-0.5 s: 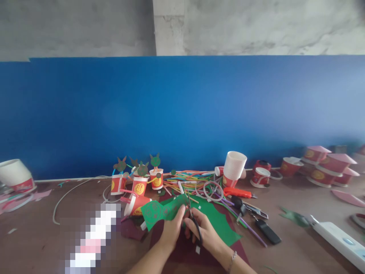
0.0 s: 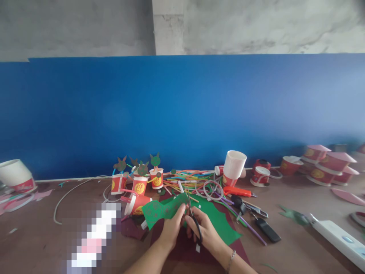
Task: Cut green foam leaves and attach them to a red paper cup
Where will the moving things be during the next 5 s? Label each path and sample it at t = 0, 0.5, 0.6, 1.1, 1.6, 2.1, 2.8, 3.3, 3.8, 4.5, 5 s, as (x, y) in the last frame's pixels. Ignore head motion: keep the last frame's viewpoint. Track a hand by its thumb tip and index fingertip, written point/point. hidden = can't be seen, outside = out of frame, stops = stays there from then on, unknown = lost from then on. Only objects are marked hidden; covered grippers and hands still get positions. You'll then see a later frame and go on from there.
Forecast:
black-handled scissors: (192, 215) (191, 214) (191, 214) (192, 213) (191, 213) (192, 213) (192, 214) (191, 213) (191, 213) (201, 209) (193, 214)
green foam piece with drawn outlines: (165, 210) (165, 209) (165, 208) (165, 206) (166, 201) (166, 200) (166, 199) (166, 196) (168, 194) (192, 189) (190, 182)
left hand: (184, 204)/(186, 212) (184, 204)/(186, 211) (183, 204)/(185, 214) (183, 202)/(183, 215) (182, 201)/(182, 215) (183, 201)/(184, 212) (182, 200)/(182, 213) (180, 199)/(180, 216) (179, 198)/(179, 213) (187, 204)/(184, 212) (178, 198)/(178, 205)
right hand: (184, 218)/(187, 221) (184, 217)/(187, 221) (185, 217)/(188, 222) (184, 217)/(188, 221) (183, 218)/(186, 221) (183, 218)/(187, 221) (183, 217)/(187, 220) (183, 219)/(188, 222) (183, 219)/(188, 222) (193, 207)/(196, 214) (187, 215)/(188, 221)

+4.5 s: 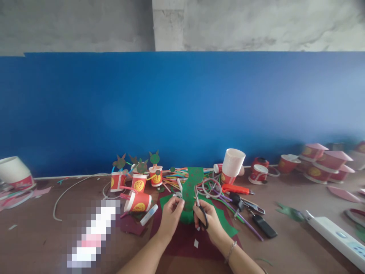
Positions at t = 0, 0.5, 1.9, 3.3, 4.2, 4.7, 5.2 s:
black-handled scissors: (199, 205) (192, 210) (188, 213) stops
green foam piece with drawn outlines: (191, 186) (189, 179) (194, 186) (194, 187) (197, 189) (199, 190) (200, 191)
left hand: (185, 201)/(183, 208) (177, 195)/(177, 202) (180, 198)/(178, 206) (181, 198)/(178, 206) (184, 200)/(180, 207) stops
right hand: (192, 204)/(194, 210) (185, 212)/(187, 217) (182, 220)/(183, 223) (181, 219)/(186, 225) stops

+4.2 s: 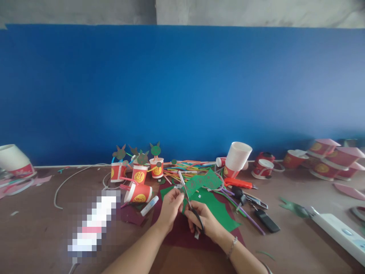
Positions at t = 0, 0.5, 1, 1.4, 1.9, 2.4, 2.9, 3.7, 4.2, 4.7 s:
black-handled scissors: (191, 207) (192, 207) (192, 206) (193, 207) (193, 208) (195, 209) (200, 203) (202, 201) (198, 204) (193, 207)
green foam piece with drawn outlines: (200, 183) (202, 183) (203, 185) (206, 188) (208, 195) (209, 200) (203, 189) (197, 186) (164, 189) (168, 191)
right hand: (182, 212)/(186, 216) (183, 210)/(185, 214) (184, 211)/(187, 216) (185, 212)/(188, 216) (186, 212)/(186, 217) (187, 213)/(188, 215) (190, 203)/(196, 205) (195, 205)/(198, 204) (189, 204)/(190, 202) (182, 209)/(186, 211)

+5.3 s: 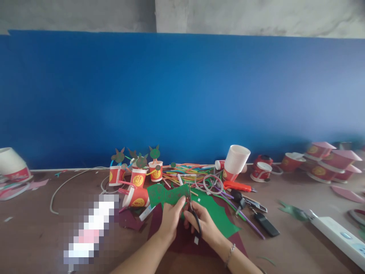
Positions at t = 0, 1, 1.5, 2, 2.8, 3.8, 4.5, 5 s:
black-handled scissors: (192, 210) (193, 209) (193, 209) (193, 209) (193, 209) (193, 210) (194, 209) (202, 200)
green foam piece with drawn outlines: (168, 195) (168, 193) (169, 193) (169, 193) (170, 193) (170, 191) (172, 184) (184, 190)
left hand: (187, 197)/(181, 212) (185, 195)/(177, 211) (184, 197)/(178, 210) (186, 197)/(177, 210) (185, 200)/(176, 210) (182, 199)/(176, 208) (182, 194)/(180, 197) (190, 205)/(189, 203)
right hand: (183, 211)/(185, 214) (183, 210)/(187, 215) (184, 211)/(188, 216) (183, 212)/(188, 217) (184, 213)/(188, 218) (184, 214)/(190, 220) (185, 212)/(191, 217) (195, 199)/(195, 203)

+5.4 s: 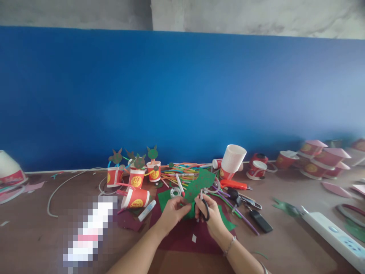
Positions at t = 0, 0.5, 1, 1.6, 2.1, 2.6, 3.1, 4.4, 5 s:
black-handled scissors: (203, 202) (190, 211) stops
green foam piece with drawn outlines: (197, 186) (182, 174) (186, 179) (196, 188) (197, 189) (198, 191) (200, 191) (199, 193) (202, 198)
left hand: (191, 204)/(188, 207) (174, 188)/(174, 195) (176, 190)/(174, 197) (182, 196)/(178, 202) (182, 196)/(177, 202) (183, 198)/(178, 203) (184, 200)/(178, 204) (182, 196)/(177, 202) (183, 199)/(177, 203)
right hand: (195, 197)/(197, 205) (183, 215)/(185, 220) (181, 217)/(184, 222) (181, 216)/(184, 220) (181, 216)/(186, 222) (181, 217)/(185, 222) (181, 216)/(185, 220) (181, 215)/(184, 220) (183, 216)/(187, 222)

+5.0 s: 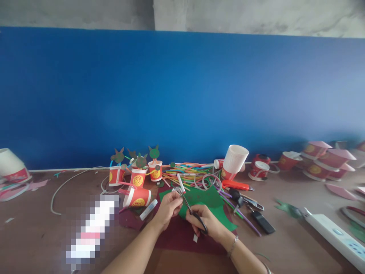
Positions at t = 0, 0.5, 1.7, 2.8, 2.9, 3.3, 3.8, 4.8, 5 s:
black-handled scissors: (191, 212) (193, 212) (199, 210) (196, 212) (200, 202) (202, 201) (194, 208) (189, 210) (189, 210)
green foam piece with drawn outlines: (204, 198) (205, 201) (199, 199) (183, 187) (182, 186) (180, 189) (172, 191) stops
left hand: (185, 198)/(179, 202) (184, 200)/(179, 203) (186, 206)/(183, 205) (182, 195)/(178, 198) (183, 195)/(180, 198) (186, 197)/(182, 202) (182, 192)/(183, 204) (183, 194)/(178, 210) (183, 194)/(177, 211)
right hand: (184, 216)/(189, 222) (187, 218)/(192, 223) (192, 216)/(197, 219) (189, 211)/(190, 191) (192, 202)/(192, 194) (193, 202)/(197, 206) (186, 211)/(186, 212) (179, 213)/(185, 217) (179, 212)/(184, 217)

